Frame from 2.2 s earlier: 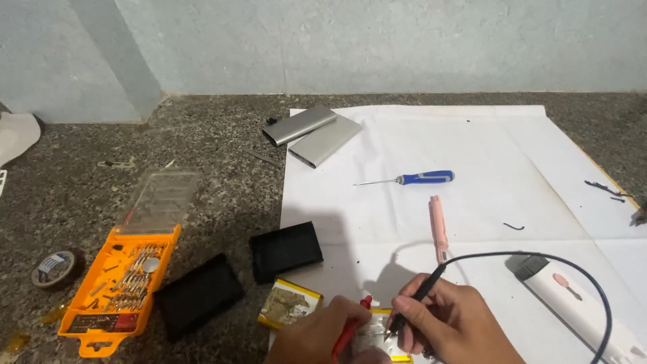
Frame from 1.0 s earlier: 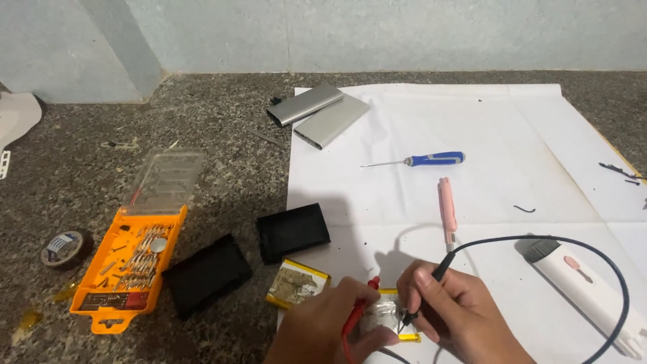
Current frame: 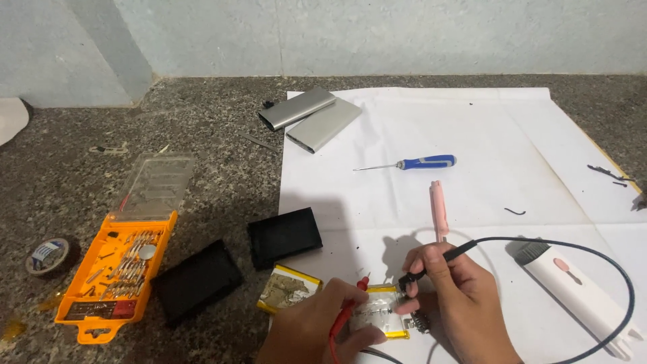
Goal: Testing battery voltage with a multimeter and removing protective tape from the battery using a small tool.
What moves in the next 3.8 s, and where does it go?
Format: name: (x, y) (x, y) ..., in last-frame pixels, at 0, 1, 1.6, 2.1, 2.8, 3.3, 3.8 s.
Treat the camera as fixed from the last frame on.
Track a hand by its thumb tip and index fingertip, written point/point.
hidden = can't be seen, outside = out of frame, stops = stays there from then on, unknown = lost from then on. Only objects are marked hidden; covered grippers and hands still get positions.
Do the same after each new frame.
red multimeter probe: (349, 304) (352, 304) (349, 304) (335, 286) (339, 290) stops
black multimeter probe: (437, 263) (430, 276) (446, 273) (435, 281) (425, 288) (428, 286) (429, 283)
left hand: (382, 326)/(359, 299) (385, 329)/(360, 301) (379, 333)/(358, 304) (336, 288)/(348, 284) (344, 292)/(354, 287) (346, 295)/(353, 286) (344, 294)/(352, 298)
right hand: (429, 249)/(416, 274) (413, 260)/(408, 293) (432, 260)/(412, 279) (427, 258)/(412, 295) (410, 277)/(401, 310) (412, 275)/(405, 309) (417, 267)/(407, 302)

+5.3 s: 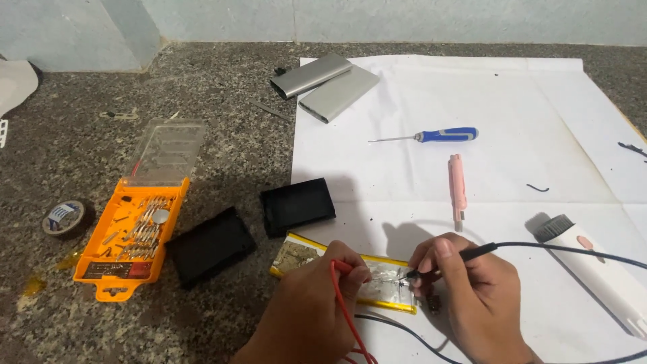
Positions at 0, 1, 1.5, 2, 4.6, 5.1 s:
red multimeter probe: (353, 272) (353, 272) (352, 260) (358, 268) (399, 265) (407, 269)
black multimeter probe: (452, 260) (449, 253) (470, 243) (466, 263) (441, 284) (441, 286)
right hand: (441, 243)/(427, 277) (439, 234)/(426, 273) (463, 221)/(447, 260) (438, 251)/(411, 265) (389, 265)/(376, 272) (384, 280)/(381, 271)

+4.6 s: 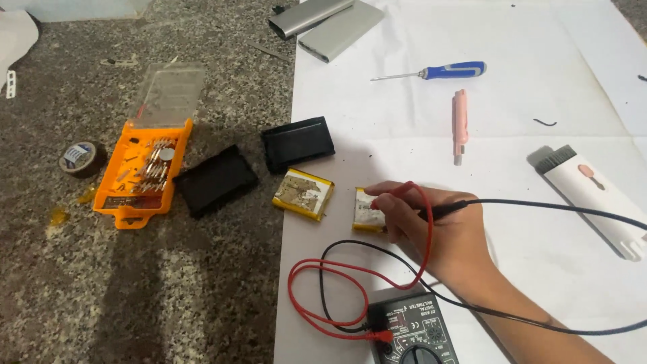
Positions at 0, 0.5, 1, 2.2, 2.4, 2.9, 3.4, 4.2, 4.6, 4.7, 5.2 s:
red multimeter probe: (390, 196) (395, 195) (366, 180) (341, 188) (340, 187) (339, 185) (338, 185) (344, 190) (339, 182) (340, 182) (330, 177)
black multimeter probe: (430, 212) (430, 215) (434, 217) (454, 191) (455, 192) (459, 192) (458, 194) (457, 201) (454, 196) stops
right hand: (380, 196)/(368, 204) (376, 211)/(373, 204) (376, 209)/(372, 190) (442, 152)/(409, 172) (443, 152)/(413, 173) (447, 150)/(418, 178) (448, 151)/(418, 177) (438, 164)/(403, 187) (436, 156)/(405, 181) stops

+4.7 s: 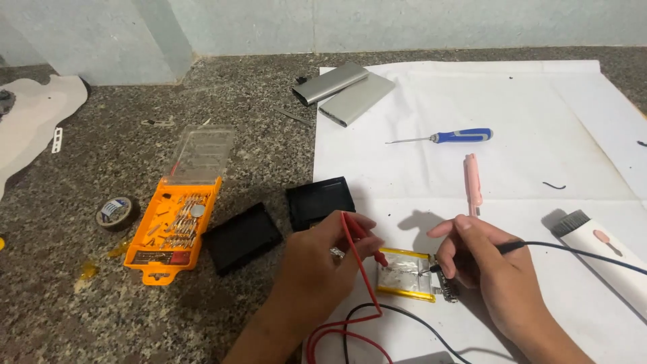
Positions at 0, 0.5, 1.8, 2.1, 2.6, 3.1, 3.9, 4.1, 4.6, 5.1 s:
red multimeter probe: (367, 242) (358, 237) (364, 239) (377, 251) (378, 255) (376, 256) (371, 257) (369, 257) (359, 254) (369, 254)
left hand: (377, 242)/(371, 231) (367, 232)/(360, 228) (376, 241)/(368, 237) (387, 250)/(381, 249) (382, 259)/(383, 253) (358, 263)/(380, 259) (354, 264)/(374, 260) (351, 262)/(373, 260) (349, 261)/(364, 256) (374, 259)/(380, 254)

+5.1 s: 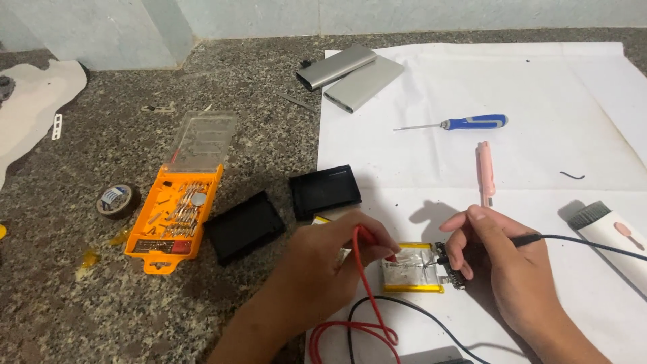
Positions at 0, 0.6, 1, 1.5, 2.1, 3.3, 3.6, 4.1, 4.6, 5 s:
red multimeter probe: (376, 245) (375, 249) (371, 244) (375, 242) (364, 241) stops
left hand: (381, 250)/(387, 245) (368, 251)/(382, 249) (359, 250)/(379, 246) (372, 251)/(383, 244) (361, 248)/(370, 244) stops
right hand: (471, 208)/(443, 233) (471, 209)/(443, 234) (471, 210)/(443, 234) (472, 210)/(443, 233) (470, 210)/(442, 234) (465, 213)/(440, 238) (465, 211)/(445, 240) (475, 205)/(462, 241) (468, 208)/(448, 239) (462, 213)/(445, 247)

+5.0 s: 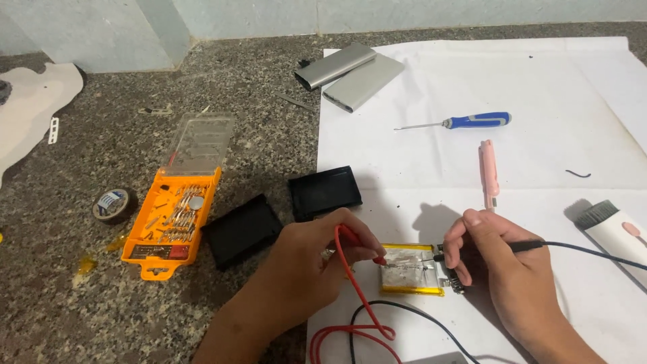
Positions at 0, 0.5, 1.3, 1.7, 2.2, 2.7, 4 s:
left hand: (359, 252)/(370, 250) (357, 253)/(370, 250) (349, 255)/(369, 250) (349, 255)/(370, 251) (361, 254)/(371, 251) (357, 253)/(370, 251) (347, 257)/(369, 251)

